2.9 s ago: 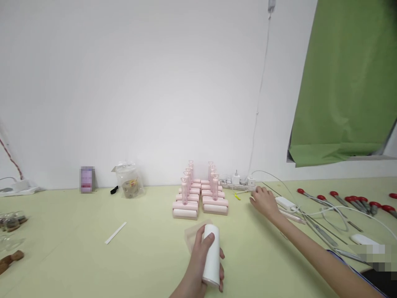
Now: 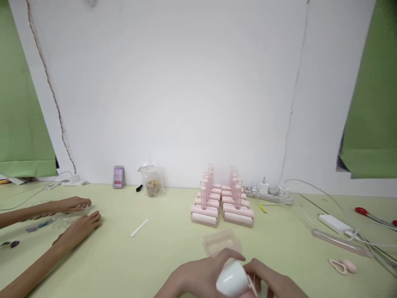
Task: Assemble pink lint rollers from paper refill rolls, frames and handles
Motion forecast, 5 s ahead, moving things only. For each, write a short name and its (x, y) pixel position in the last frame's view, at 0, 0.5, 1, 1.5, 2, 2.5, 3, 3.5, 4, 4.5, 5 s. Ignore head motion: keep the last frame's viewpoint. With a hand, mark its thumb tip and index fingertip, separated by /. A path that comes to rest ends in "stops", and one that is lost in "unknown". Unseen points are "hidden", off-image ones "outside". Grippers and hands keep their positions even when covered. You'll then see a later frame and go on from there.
white paper refill roll: (233, 280) (234, 291) outside (230, 297) (224, 256) (235, 272) (249, 281) (251, 284) (249, 285) (247, 281) (247, 283)
pink roller frame: hidden hidden outside outside (222, 242) (247, 265) (251, 266) (250, 269) (249, 270) stops
translucent roller cover: (221, 243) (221, 243) (221, 243) (221, 243) (221, 243) (216, 245) (255, 296) (251, 288) (244, 296) (235, 297) outside
clear pink tube handle: (340, 243) (340, 243) (340, 243) (340, 243) (340, 243) (340, 243) (340, 243) (340, 243) (312, 248) (279, 254) (238, 262)
left hand: outside/(239, 259) outside outside outside (233, 265)/(222, 229) (230, 277)/(206, 221) outside/(235, 258) (236, 296)/(233, 250) outside/(231, 256) stops

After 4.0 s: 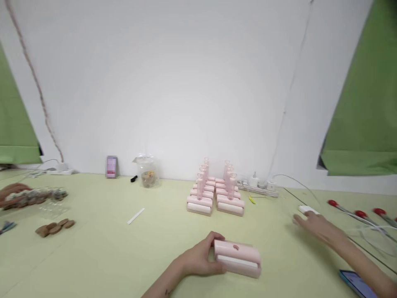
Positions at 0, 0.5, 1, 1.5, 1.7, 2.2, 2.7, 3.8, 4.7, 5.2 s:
white paper refill roll: (237, 263) (231, 263) (231, 269) (231, 270) (230, 269) (225, 283) (237, 285) (235, 262) (231, 258) hidden
pink roller frame: (237, 251) (235, 248) (235, 250) (235, 251) (235, 252) (232, 257) (236, 261) (246, 262) (248, 263) (231, 257)
translucent roller cover: (238, 270) (235, 267) (235, 271) (236, 272) (235, 272) (228, 282) (238, 286) (236, 272) hidden hidden
clear pink tube handle: (292, 230) (266, 237) (231, 247) (228, 245) (226, 241) (234, 246) (237, 248) (235, 234) hidden hidden
pink heart-loop handle cap: hidden hidden hidden hidden hidden hidden (271, 228) (239, 222) stops
left hand: (223, 275)/(222, 240) (222, 275)/(222, 240) (222, 275)/(224, 241) (223, 274)/(222, 238) (224, 274)/(220, 243) outside/(223, 263) (223, 289)/(219, 247) (240, 251)/(237, 251) (243, 256)/(244, 259) (240, 235)/(245, 240)

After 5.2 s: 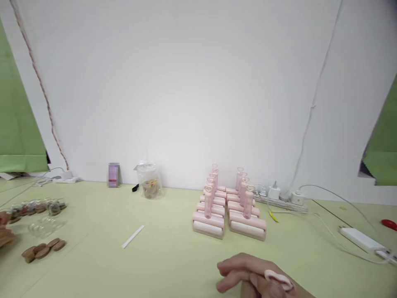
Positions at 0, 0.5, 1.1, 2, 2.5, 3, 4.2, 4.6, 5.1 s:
white paper refill roll: hidden hidden outside (247, 241) (245, 239) (248, 242) stops
pink roller frame: outside outside outside (248, 230) (245, 229) (248, 232) stops
translucent roller cover: hidden hidden outside (247, 248) (246, 246) (248, 251) stops
clear pink tube handle: hidden hidden outside (249, 215) (246, 213) (248, 216) stops
pink heart-loop handle cap: (283, 290) (281, 282) outside (251, 196) stops
left hand: (269, 280)/(277, 288) (276, 295)/(274, 297) (262, 269)/outside unknown

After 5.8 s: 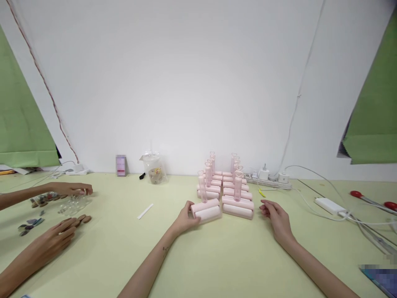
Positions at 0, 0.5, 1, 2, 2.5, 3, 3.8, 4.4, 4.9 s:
white paper refill roll: (207, 213) (231, 242) (219, 212) (214, 257) (214, 257) (215, 259) (212, 252) (213, 255) (215, 259)
pink roller frame: (205, 205) (230, 231) (221, 204) (224, 264) (224, 264) (225, 265) (221, 255) (221, 259) (224, 263)
translucent roller cover: (208, 219) (232, 247) (219, 224) (215, 222) stops
clear pink tube handle: (203, 191) (234, 216) (248, 206) (249, 272) (250, 273) (251, 275) (243, 259) (242, 265) (243, 271)
pink heart-loop handle cap: (201, 175) (236, 199) (270, 204) (283, 290) (283, 290) (282, 290) hidden hidden hidden
clear-handled screwdriver: hidden hidden hidden hidden hidden hidden (257, 245) (258, 260) (256, 261)
left hand: (200, 220)/(198, 210) (220, 250)/(221, 228) (207, 235)/(207, 213) (226, 238)/(223, 236) (226, 238)/(223, 238) (226, 240)/(222, 238) (221, 236)/(220, 228) (224, 240)/(223, 231) (228, 246)/(227, 237)
right hand: (263, 203)/(262, 203) (235, 231)/(234, 220) (234, 210)/(237, 210) unknown

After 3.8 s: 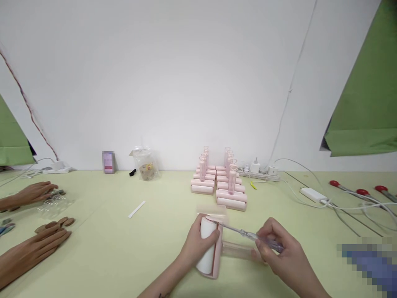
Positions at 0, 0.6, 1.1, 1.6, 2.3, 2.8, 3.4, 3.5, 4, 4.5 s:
white paper refill roll: (207, 246) (208, 249) (210, 253) (212, 254) (199, 222) (199, 222) (199, 220) (199, 219) (199, 218) (169, 200)
pink roller frame: (218, 250) (218, 254) (221, 258) (226, 260) stops
clear pink tube handle: (239, 252) (238, 258) (238, 264) (243, 266) (251, 269) stops
clear-handled screwdriver: (253, 237) (254, 251) (252, 252) (251, 245) (249, 235) (237, 238) (237, 240) (235, 240) (233, 240) (205, 238)
left hand: (217, 229)/(215, 222) (219, 233)/(218, 224) (223, 239)/(223, 230) (224, 238)/(219, 228) (208, 220)/(204, 216) (207, 224)/(203, 215) (206, 223)/(200, 211) (206, 224)/(200, 212) (205, 222)/(199, 209) (176, 196)/(167, 191)
right hand: (258, 239)/(265, 244) (260, 258)/(262, 263) (254, 256)/(249, 256) unknown

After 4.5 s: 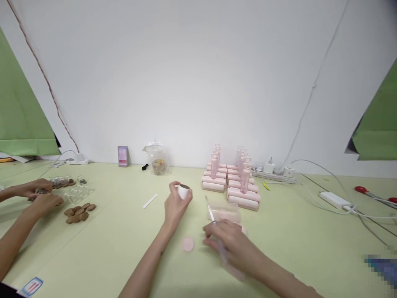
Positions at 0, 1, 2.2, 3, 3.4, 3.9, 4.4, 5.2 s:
white paper refill roll: (182, 193) (218, 196) (194, 196) stops
pink roller frame: (243, 253) (243, 253) (245, 248) (202, 211) (200, 223) stops
translucent roller cover: (225, 215) (225, 215) (198, 202) (193, 203) stops
clear pink tube handle: (267, 263) (267, 263) (256, 250) (244, 231) (236, 257) (228, 254) (244, 263) (225, 242)
pink heart-loop handle cap: hidden (298, 282) hidden hidden (253, 220) (235, 224) (254, 255) (252, 234)
clear-handled screwdriver: (217, 232) (265, 222) (260, 243) (258, 232) (248, 244) (267, 250) (266, 253) (264, 240)
left hand: (188, 190)/(179, 185) (224, 203)/(221, 189) (202, 200)/(193, 189) (201, 218)/(197, 213) (222, 217)/(228, 226) (236, 235)/(238, 237) (255, 273)/(253, 269) (229, 221)/(234, 232)
right hand: (206, 241)/(206, 238) (254, 220)/(247, 216) (254, 253)/(254, 252) (249, 240)/(241, 231) (240, 250)/(225, 238) (258, 246)/(251, 258) (258, 245)/(247, 229) (253, 231)/(243, 222)

